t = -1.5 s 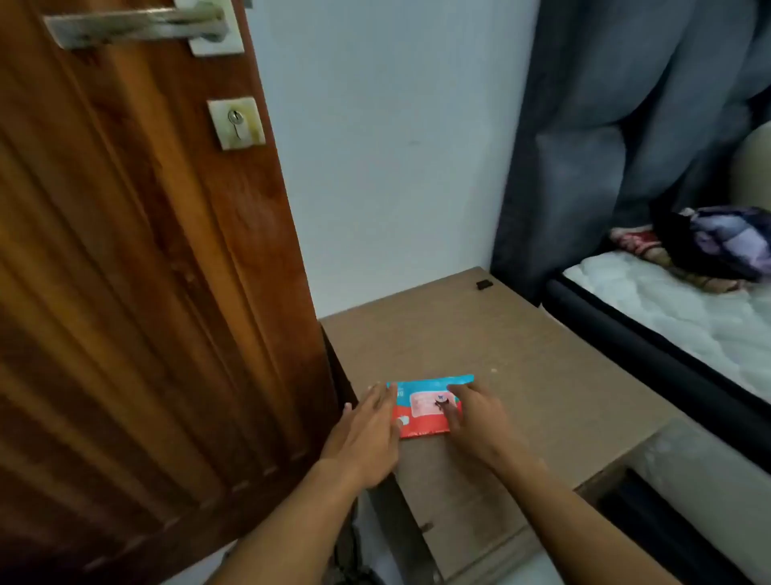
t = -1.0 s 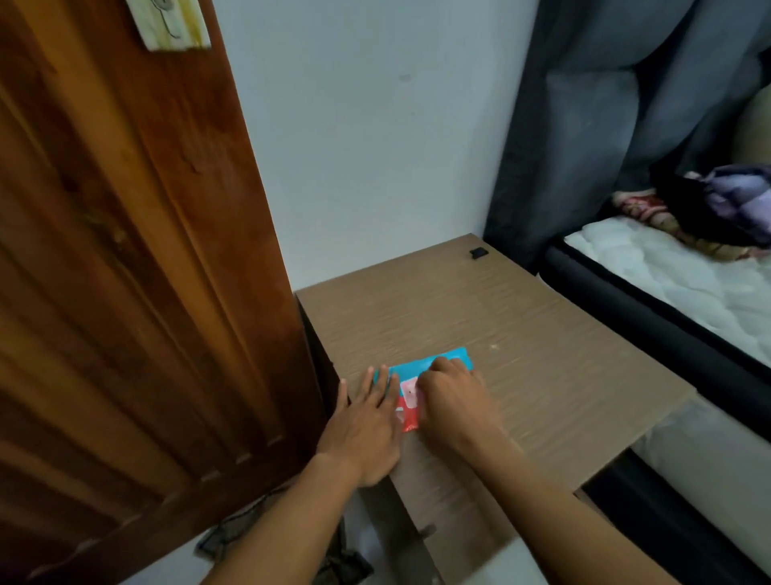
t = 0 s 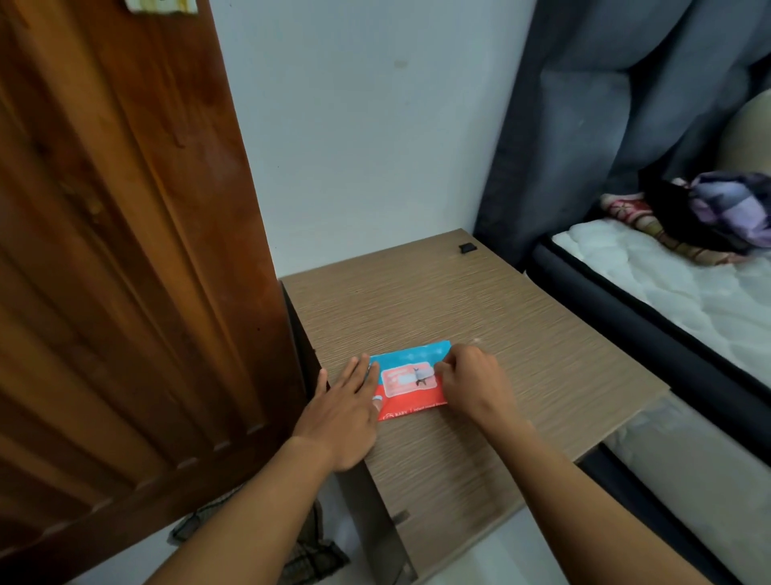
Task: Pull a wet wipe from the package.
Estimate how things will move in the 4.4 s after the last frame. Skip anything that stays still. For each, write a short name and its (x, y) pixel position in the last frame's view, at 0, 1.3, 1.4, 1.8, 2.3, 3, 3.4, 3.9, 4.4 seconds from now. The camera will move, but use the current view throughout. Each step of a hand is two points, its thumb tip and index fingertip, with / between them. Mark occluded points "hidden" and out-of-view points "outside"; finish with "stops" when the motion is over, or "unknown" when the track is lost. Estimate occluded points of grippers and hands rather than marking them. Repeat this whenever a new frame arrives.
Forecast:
white wet wipe: hidden hidden hidden hidden hidden hidden (407, 369) (405, 366) (409, 343)
right hand: (444, 364)/(446, 371) (411, 374)/(416, 368) (412, 372)/(413, 370) (405, 368)/(404, 369) (414, 363)/(416, 364) (412, 359)/(414, 357) (417, 359)/(410, 348) (399, 341)/(397, 342) (420, 303)/(418, 308)

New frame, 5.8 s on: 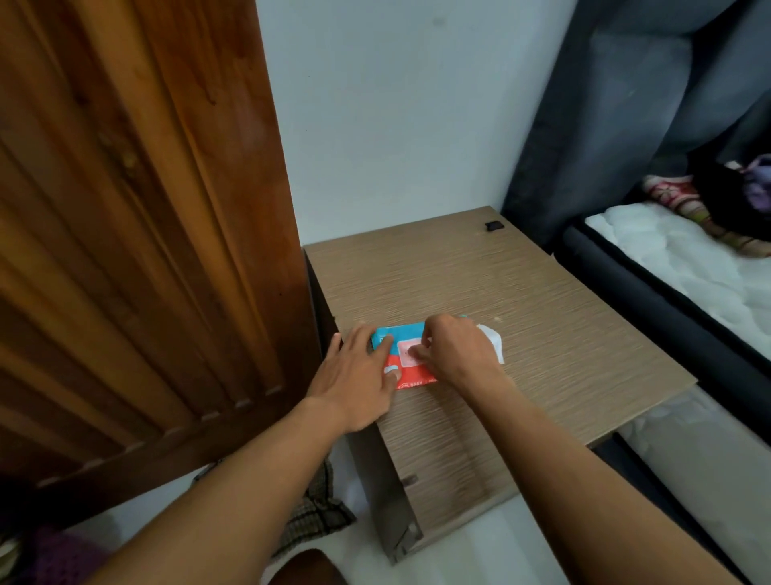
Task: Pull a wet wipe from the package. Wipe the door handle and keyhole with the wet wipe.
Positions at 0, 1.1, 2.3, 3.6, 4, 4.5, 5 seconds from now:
red and blue wet wipe package: (414, 355) (447, 397) hidden hidden hidden hidden hidden
white wet wipe: (492, 341) (323, 101) outside outside outside outside outside
left hand: (401, 367)/(390, 327) (307, 35)/(308, 17) unknown
right hand: (413, 342)/(427, 335) (411, 72)/(374, 64) outside outside outside outside outside

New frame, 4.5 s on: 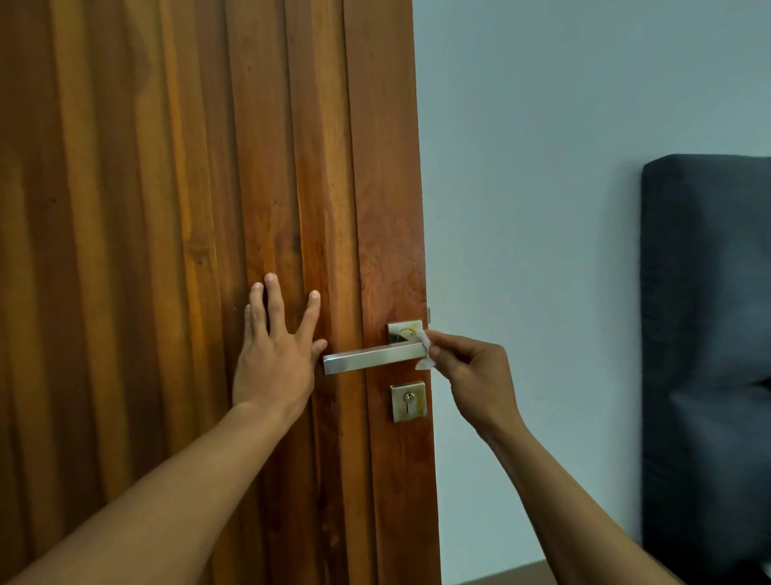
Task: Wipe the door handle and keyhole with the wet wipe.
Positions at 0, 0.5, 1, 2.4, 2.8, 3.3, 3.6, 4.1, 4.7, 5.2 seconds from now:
white wet wipe: (425, 351) (413, 341) (365, 339) (403, 334) (393, 335) (404, 327) (411, 327) (427, 359) (407, 386) (416, 367)
right hand: (432, 346)/(423, 330) (421, 336)/(410, 333) (368, 329)/(356, 323) (413, 325)/(406, 327) (395, 325)/(389, 325) (407, 319)/(406, 321) (417, 320)/(414, 324) (422, 350)/(417, 345) (398, 368)/(395, 357) (429, 359)/(421, 355)

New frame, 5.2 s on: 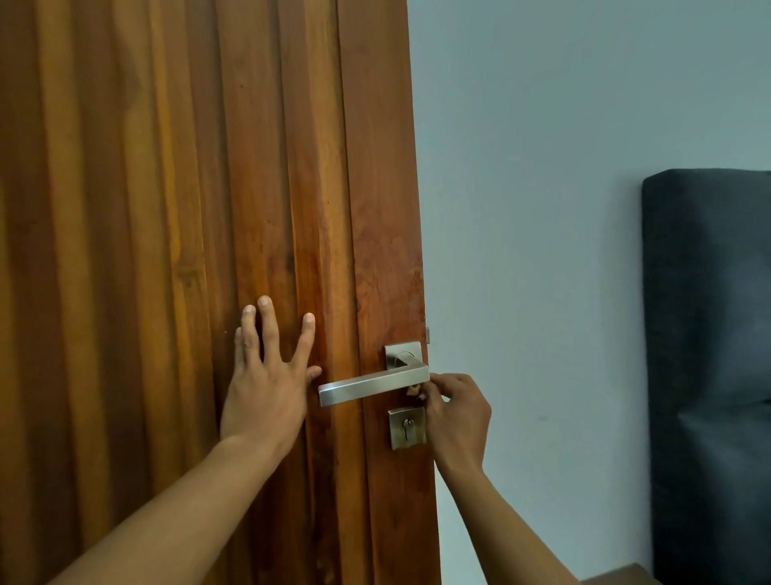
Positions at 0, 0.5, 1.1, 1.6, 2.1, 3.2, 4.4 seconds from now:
white wet wipe: (416, 390) (422, 347) (413, 287) (411, 265) (403, 220) (382, 221) (397, 257)
right hand: (429, 382)/(421, 377) (430, 340)/(425, 338) (421, 276)/(420, 279) (420, 265)/(415, 273) (416, 218)/(409, 229) (387, 224)/(389, 223) (403, 257)/(399, 259)

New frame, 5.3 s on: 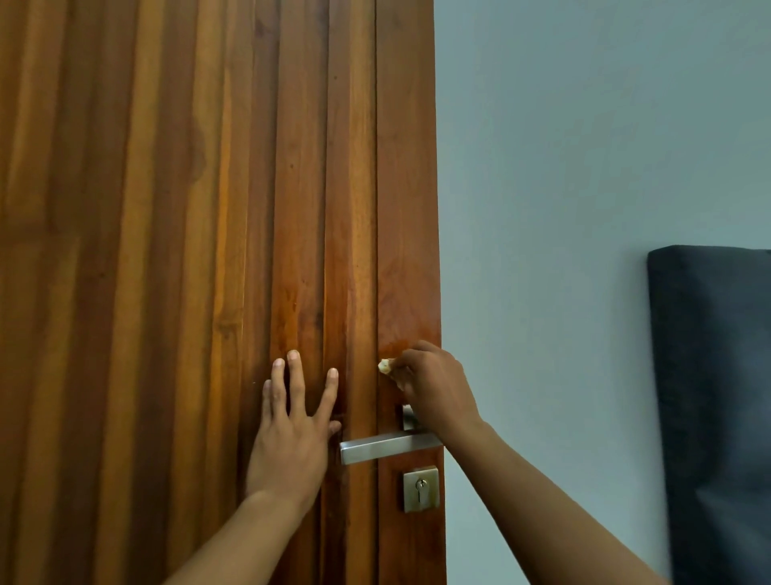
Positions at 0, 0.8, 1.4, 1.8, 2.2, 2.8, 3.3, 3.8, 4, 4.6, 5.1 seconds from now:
white wet wipe: (385, 365) (389, 371) (418, 389) (431, 393) (439, 457) (404, 444) (375, 433) (384, 427) (386, 435) (393, 461) (377, 491)
right hand: (391, 365)/(390, 362) (397, 373)/(393, 367) (423, 395)/(414, 386) (438, 403)/(431, 395) (444, 443)/(433, 448) (390, 490)/(404, 451) (368, 490)/(376, 441) (372, 498)/(384, 443) (387, 494)/(394, 453) (395, 478)/(398, 460) (389, 535)/(392, 501)

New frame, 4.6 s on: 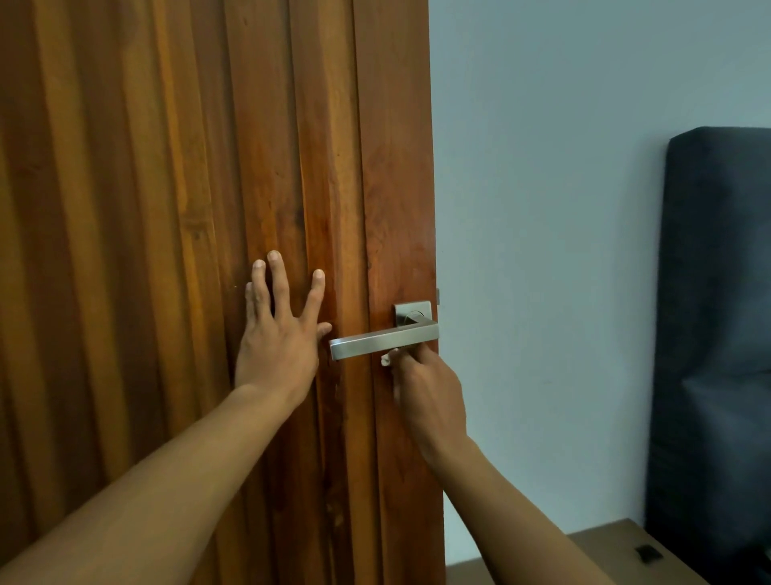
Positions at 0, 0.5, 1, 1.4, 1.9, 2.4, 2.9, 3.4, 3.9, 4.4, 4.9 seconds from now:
white wet wipe: (387, 359) (373, 388) (383, 421) (424, 408) (431, 354) (409, 364) (433, 375) (424, 373) (424, 397) (431, 375) (399, 374)
right hand: (390, 375)/(392, 359) (386, 426)/(387, 397) (389, 449)/(389, 418) (429, 421)/(427, 409) (439, 356)/(431, 350) (421, 364)/(417, 353) (443, 379)/(436, 378) (432, 379)/(425, 371) (427, 408)/(425, 392) (438, 380)/(432, 370) (405, 402)/(406, 377)

